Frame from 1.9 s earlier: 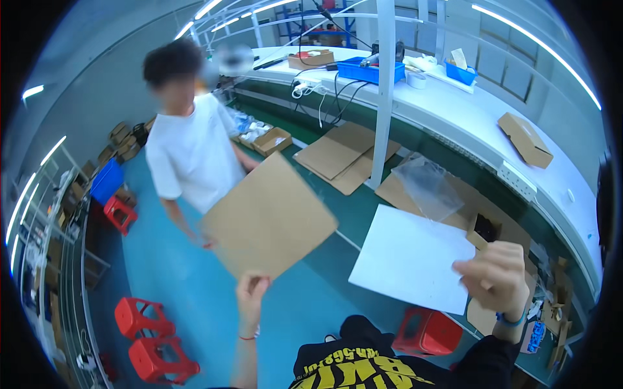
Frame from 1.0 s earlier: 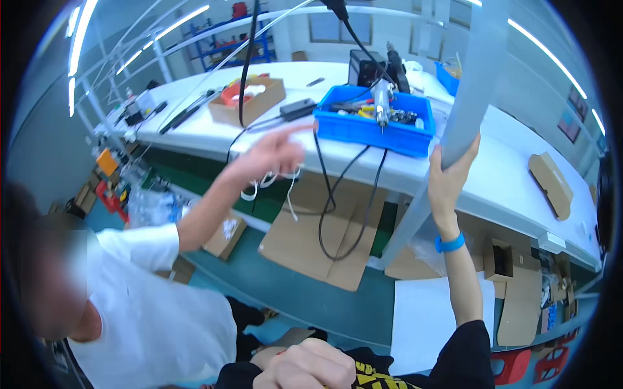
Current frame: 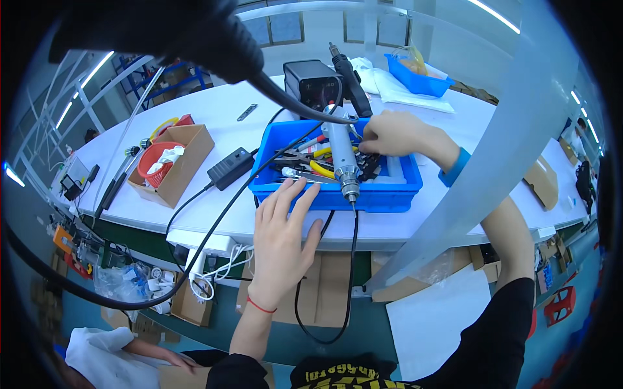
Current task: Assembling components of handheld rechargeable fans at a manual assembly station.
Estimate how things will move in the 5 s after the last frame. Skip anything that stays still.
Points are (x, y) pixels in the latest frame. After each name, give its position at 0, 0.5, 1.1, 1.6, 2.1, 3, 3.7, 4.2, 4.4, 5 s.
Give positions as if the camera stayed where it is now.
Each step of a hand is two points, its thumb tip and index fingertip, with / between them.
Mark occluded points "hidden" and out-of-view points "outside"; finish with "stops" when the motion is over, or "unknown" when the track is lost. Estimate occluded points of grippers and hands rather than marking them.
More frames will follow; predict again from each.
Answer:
left hand: (314, 223)/(317, 188) (319, 221)/(321, 183) (301, 224)/(307, 181) (300, 231)/(308, 186) (298, 229)/(304, 181) (297, 237)/(299, 203) unknown
right hand: (362, 143)/(367, 140) (361, 139)/(381, 143) (349, 147)/(361, 141) (349, 149)/(355, 142) (354, 154)/(360, 143) (511, 261)/(511, 243) unknown

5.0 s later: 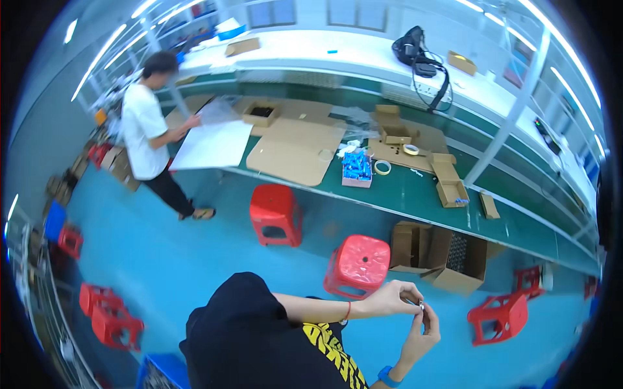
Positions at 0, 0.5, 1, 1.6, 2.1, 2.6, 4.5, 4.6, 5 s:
small circuit board with digital display: (419, 302) (524, 354) (558, 343) hidden hidden hidden hidden hidden hidden
left hand: (418, 310)/(420, 301) (522, 357)/(522, 354) (557, 345)/(556, 342) unknown
right hand: (421, 313)/(425, 305) (524, 360)/(526, 357) (558, 346)/(559, 344) unknown

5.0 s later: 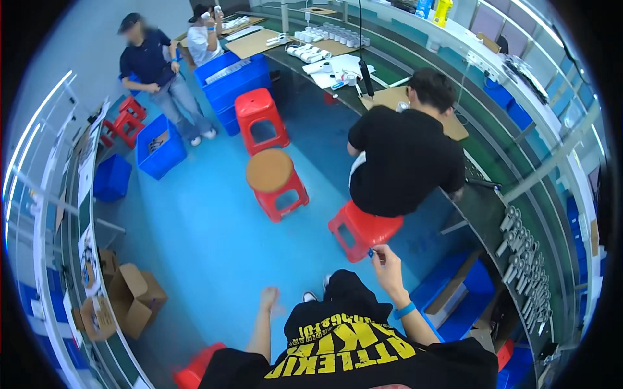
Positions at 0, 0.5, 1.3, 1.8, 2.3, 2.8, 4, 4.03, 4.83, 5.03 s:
small circuit board with digital display: (372, 254) (354, 121) (373, 103) (368, 94) (360, 89) (357, 83) (365, 90) stops
red stool with round brown seat: (274, 181) (289, 168) hidden hidden hidden hidden hidden hidden hidden hidden
open white handheld fan with blue battery: (343, 81) (343, 81) (343, 81) (343, 81) (343, 81) (343, 81) (370, 90) (369, 89) (368, 82) (368, 82)
left hand: (278, 285)/(280, 289) (295, 180)/(294, 183) (320, 134)/(322, 135) (325, 115)/(327, 116) (356, 90)/(361, 87) (356, 84)/(357, 83) (364, 92)/(366, 90) stops
right hand: (380, 255)/(380, 249) (353, 123)/(355, 118) (372, 103)/(375, 103) (368, 94)/(370, 94) (360, 90)/(361, 90) (365, 94)/(369, 92) (372, 96)/(373, 100) stops

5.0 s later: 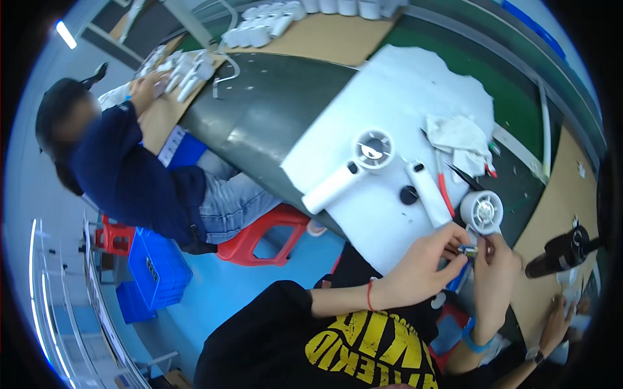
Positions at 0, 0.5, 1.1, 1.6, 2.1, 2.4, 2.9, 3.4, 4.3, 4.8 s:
small circuit board with digital display: (467, 250) (370, 178) (403, 188) (464, 239) (462, 247) (461, 242) (459, 243) (457, 248) (462, 243) (461, 243)
left hand: (463, 261)/(466, 243) (373, 190)/(366, 174) (401, 198)/(395, 178) (455, 247)/(463, 226) (454, 249)/(462, 236) (451, 247)/(458, 233) (452, 248)/(458, 234) (443, 249)/(447, 240) (454, 244)/(461, 229) (452, 245)/(458, 230)
right hand: (482, 243)/(485, 242) (481, 259)/(483, 256) (471, 265)/(476, 259) (461, 261)/(463, 253) (459, 259)/(459, 255) (458, 256)/(460, 254) (460, 254)/(459, 252) (460, 255)/(470, 243) (471, 252)/(474, 242) (468, 252)/(473, 247)

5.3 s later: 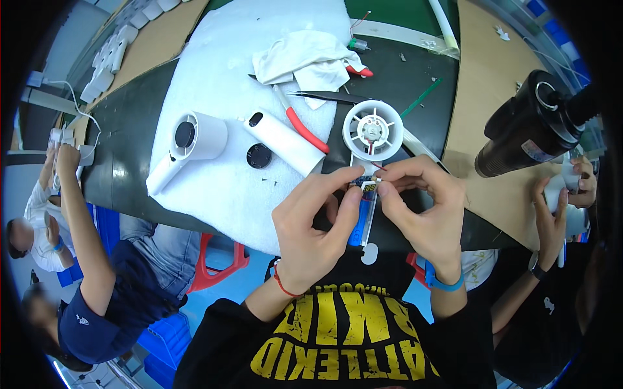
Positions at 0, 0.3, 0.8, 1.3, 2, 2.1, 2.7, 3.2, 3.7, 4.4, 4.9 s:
small circuit board with digital display: (367, 186) (366, 183) (366, 187) (372, 193) (375, 196) (376, 196) (370, 186) stops
left hand: (352, 194)/(353, 170) (356, 198)/(356, 172) (351, 193)/(358, 174) (356, 199)/(365, 178) (362, 201)/(370, 183) (364, 201)/(371, 184) (358, 187)/(357, 175) (360, 186)/(361, 176) stops
right hand: (383, 186)/(387, 178) (383, 189)/(389, 178) (382, 189)/(385, 177) (384, 194)/(386, 180) (386, 192)/(387, 179) (386, 191)/(387, 178) (382, 201)/(393, 175) (382, 204)/(387, 191) (383, 203)/(390, 190) (386, 198)/(388, 182) (387, 199)/(387, 181)

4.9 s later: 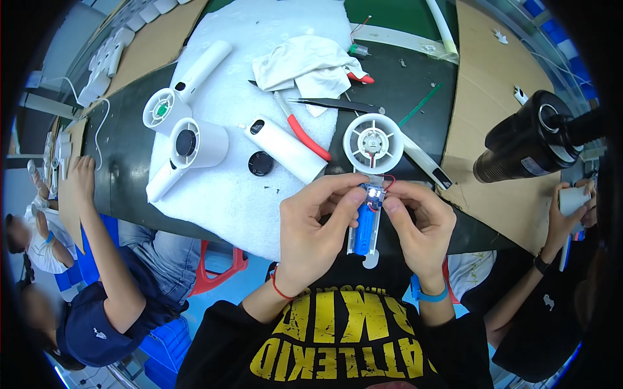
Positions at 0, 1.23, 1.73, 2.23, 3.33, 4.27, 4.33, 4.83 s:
left hand: (359, 193)/(363, 177) (479, 259)/(474, 256) outside unknown
right hand: (388, 203)/(388, 184) (455, 370)/(456, 362) outside outside unknown

